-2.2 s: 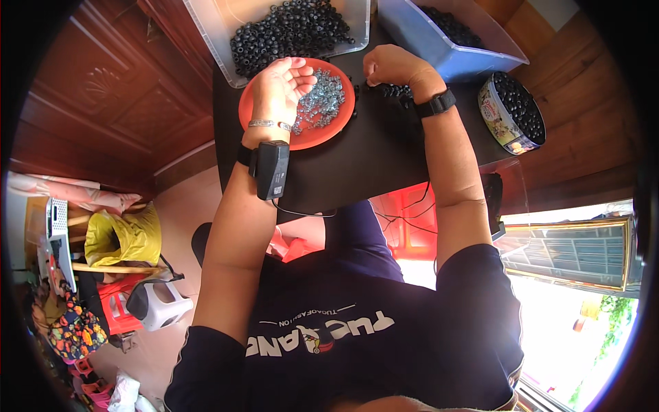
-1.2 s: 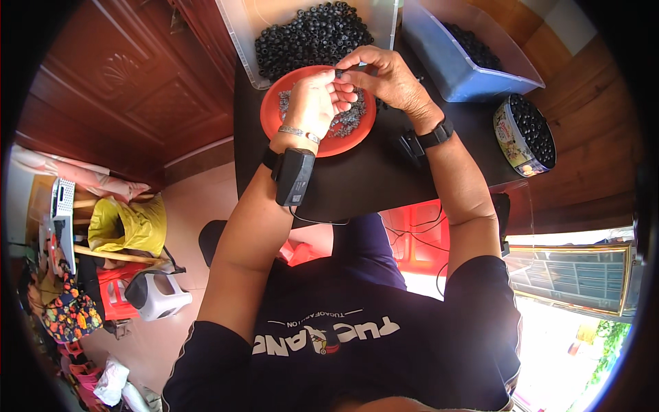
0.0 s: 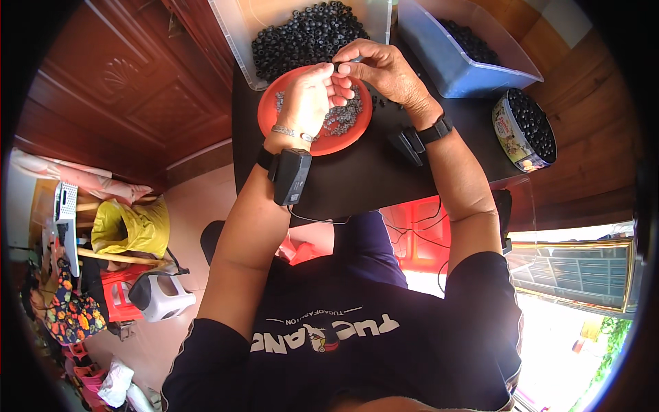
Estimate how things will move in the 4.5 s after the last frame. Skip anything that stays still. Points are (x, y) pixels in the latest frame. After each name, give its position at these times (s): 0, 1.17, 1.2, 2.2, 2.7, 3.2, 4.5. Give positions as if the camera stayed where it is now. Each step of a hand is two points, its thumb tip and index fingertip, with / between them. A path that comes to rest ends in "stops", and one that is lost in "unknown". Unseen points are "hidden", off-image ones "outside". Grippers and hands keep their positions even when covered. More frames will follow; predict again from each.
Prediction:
black plastic wheel: (336, 68) (336, 69) (335, 67) (304, 56) (303, 57) (305, 56) (329, 64)
left hand: (326, 65)/(340, 74) (325, 65)/(337, 73) (323, 64)/(335, 71) (294, 55)/(304, 58) (294, 55)/(305, 58) (295, 55)/(307, 58) (317, 63)/(332, 66)
right hand: (343, 69)/(337, 63) (363, 54)/(358, 53) (362, 57)/(358, 56) (332, 125)/(325, 123) (337, 102)/(327, 97) (326, 127)/(322, 122) (344, 54)/(337, 59)

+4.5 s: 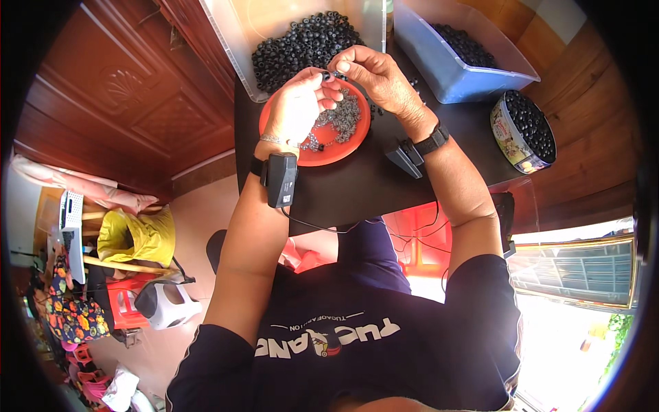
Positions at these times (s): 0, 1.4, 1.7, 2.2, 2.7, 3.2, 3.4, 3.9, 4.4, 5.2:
black plastic wheel: (326, 75) (326, 77) (326, 76) (303, 72) (305, 72) (314, 73) (330, 77) (333, 79) (327, 75) (327, 78)
left hand: (315, 75)/(330, 78) (318, 74)/(337, 81) (318, 74)/(335, 82) (294, 67)/(308, 76) (297, 69)/(311, 74) (303, 71)/(317, 76) (316, 75)/(331, 80) (320, 76)/(335, 80) (316, 76)/(327, 78) (316, 73)/(333, 76)
right hand: (340, 65)/(335, 70) (330, 81)/(335, 76) (331, 81)/(334, 73) (328, 147)/(324, 144) (327, 145)/(324, 142) (340, 68)/(334, 67) (346, 61)/(339, 62) (337, 69)/(333, 72) (332, 81)/(338, 68) (333, 81)/(337, 70)

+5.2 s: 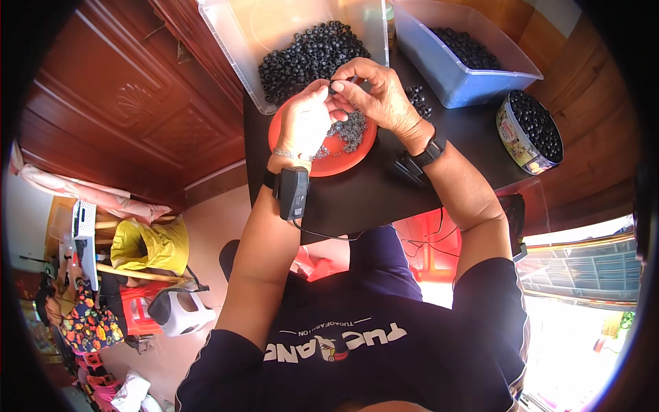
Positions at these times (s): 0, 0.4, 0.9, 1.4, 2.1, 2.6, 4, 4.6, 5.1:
black plastic wheel: (332, 89) (333, 88) (332, 86) (336, 87) (369, 42) hidden hidden hidden hidden
black plastic wheel: hidden hidden hidden hidden hidden hidden (338, 91) (337, 88) (310, 82)
left hand: (321, 84)/(338, 86) (320, 84)/(338, 87) (320, 84)/(333, 85) (325, 84)/(337, 86) (312, 86)/(328, 87) (309, 85)/(322, 89) (329, 89)/(338, 92) (324, 85)/(336, 88) (299, 80)/(314, 84)
right hand: (337, 91)/(341, 80) (338, 88)/(338, 84) (335, 97)/(333, 77) (337, 97)/(334, 78) (375, 50)/(379, 37) (400, 86)/(396, 79) (342, 100)/(333, 83) (340, 95)/(338, 84) (342, 114)/(333, 101)

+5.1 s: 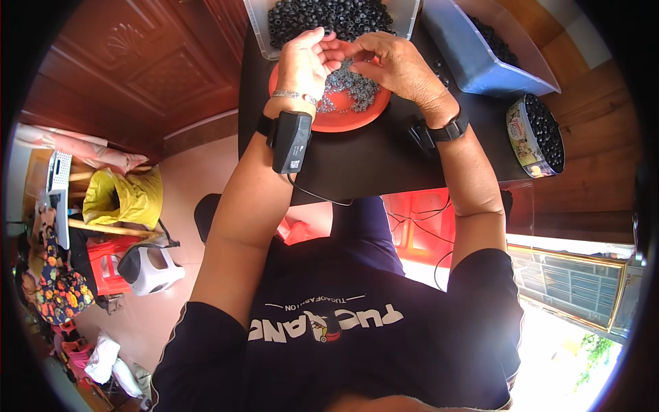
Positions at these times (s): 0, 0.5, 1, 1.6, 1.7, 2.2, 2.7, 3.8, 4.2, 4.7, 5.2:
black plastic wheel: (327, 32) (319, 30) (319, 29) (320, 30) (324, 30) (352, 43) (347, 44) (321, 26) (329, 28) (346, 29) (340, 30)
small silver metal insert: hidden hidden hidden (341, 53) (345, 45) (355, 38) hidden (321, 26) (329, 28) (346, 29) hidden
small silver metal insert: hidden hidden hidden hidden hidden hidden hidden hidden (351, 54) (362, 36) (364, 32)
left hand: (316, 28)/(331, 35) (308, 27)/(325, 32) (310, 28)/(326, 34) (310, 27)/(327, 33) (314, 27)/(329, 34) (342, 40)/(351, 46) (342, 40)/(353, 47) (312, 25)/(326, 29) (317, 26)/(335, 31) (332, 29)/(349, 33) (328, 27)/(346, 35)
right hand: (357, 70)/(349, 56) (353, 84)/(347, 78) (344, 95)/(339, 90) (346, 54)/(343, 56) (352, 47)/(350, 48) (364, 38)/(364, 35) (357, 47)/(355, 38) (344, 109)/(340, 105) (357, 59)/(357, 59) (369, 37)/(364, 39) (373, 32)/(368, 32)

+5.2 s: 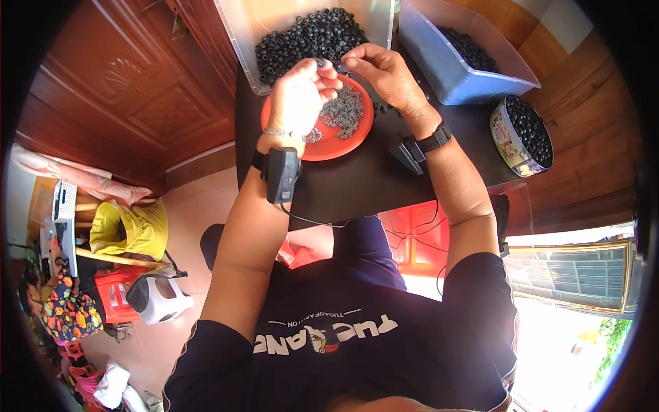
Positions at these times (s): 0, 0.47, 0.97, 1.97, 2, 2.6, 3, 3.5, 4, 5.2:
black plastic wheel: (320, 63) (311, 60) (319, 62) (345, 75) (346, 75) (341, 72) (338, 71) (339, 72) (352, 55) hidden
left hand: (308, 61)/(326, 67) (300, 59)/(317, 63) (307, 61)/(325, 67) (335, 73)/(348, 79) (335, 73)/(348, 80) (330, 72)/(340, 77) (326, 69)/(336, 70) (327, 69)/(340, 72) (319, 67)/(341, 72) (307, 65)/(324, 69)
right hand: (350, 61)/(346, 61) (380, 90)/(381, 84) (380, 97)/(378, 91) (357, 66)/(350, 63) (357, 66)/(350, 63) (347, 79)/(345, 65) (341, 82)/(342, 62) (341, 81)/(344, 68) (358, 57)/(362, 44) (389, 89)/(393, 83)

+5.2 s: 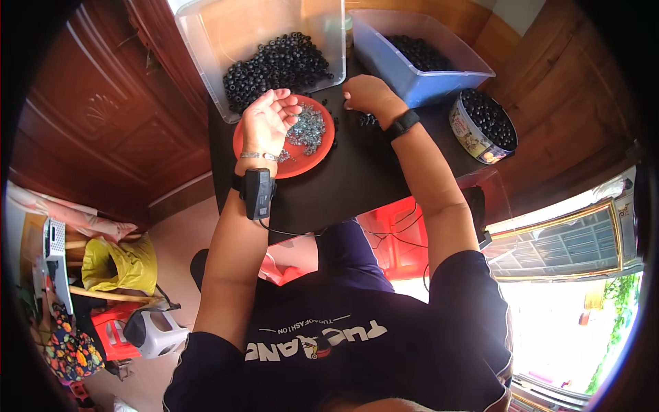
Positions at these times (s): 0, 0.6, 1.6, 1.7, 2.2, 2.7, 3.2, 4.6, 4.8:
black plastic wheel: hidden (289, 95) (289, 96) (285, 94) (268, 89) (272, 88) (285, 93) (255, 91) (260, 90)
small silver metal insert: hidden hidden hidden hidden hidden (289, 108) (293, 89) (255, 91) (260, 90)
left hand: (268, 91)/(284, 94) (282, 95)/(294, 95) (285, 96)/(297, 97) (276, 93)/(289, 95) (259, 89)/(273, 90) (262, 90)/(275, 89) (275, 92)/(288, 96) (248, 90)/(263, 92) (252, 90)/(266, 92)
right hand: (347, 104)/(350, 97) (294, 98)/(284, 90) (293, 98)/(290, 90) (293, 97)/(292, 88) (297, 159)/(296, 153) (295, 112)/(296, 110) (303, 86)/(295, 83) (344, 87)/(342, 88) (364, 93)/(364, 89)

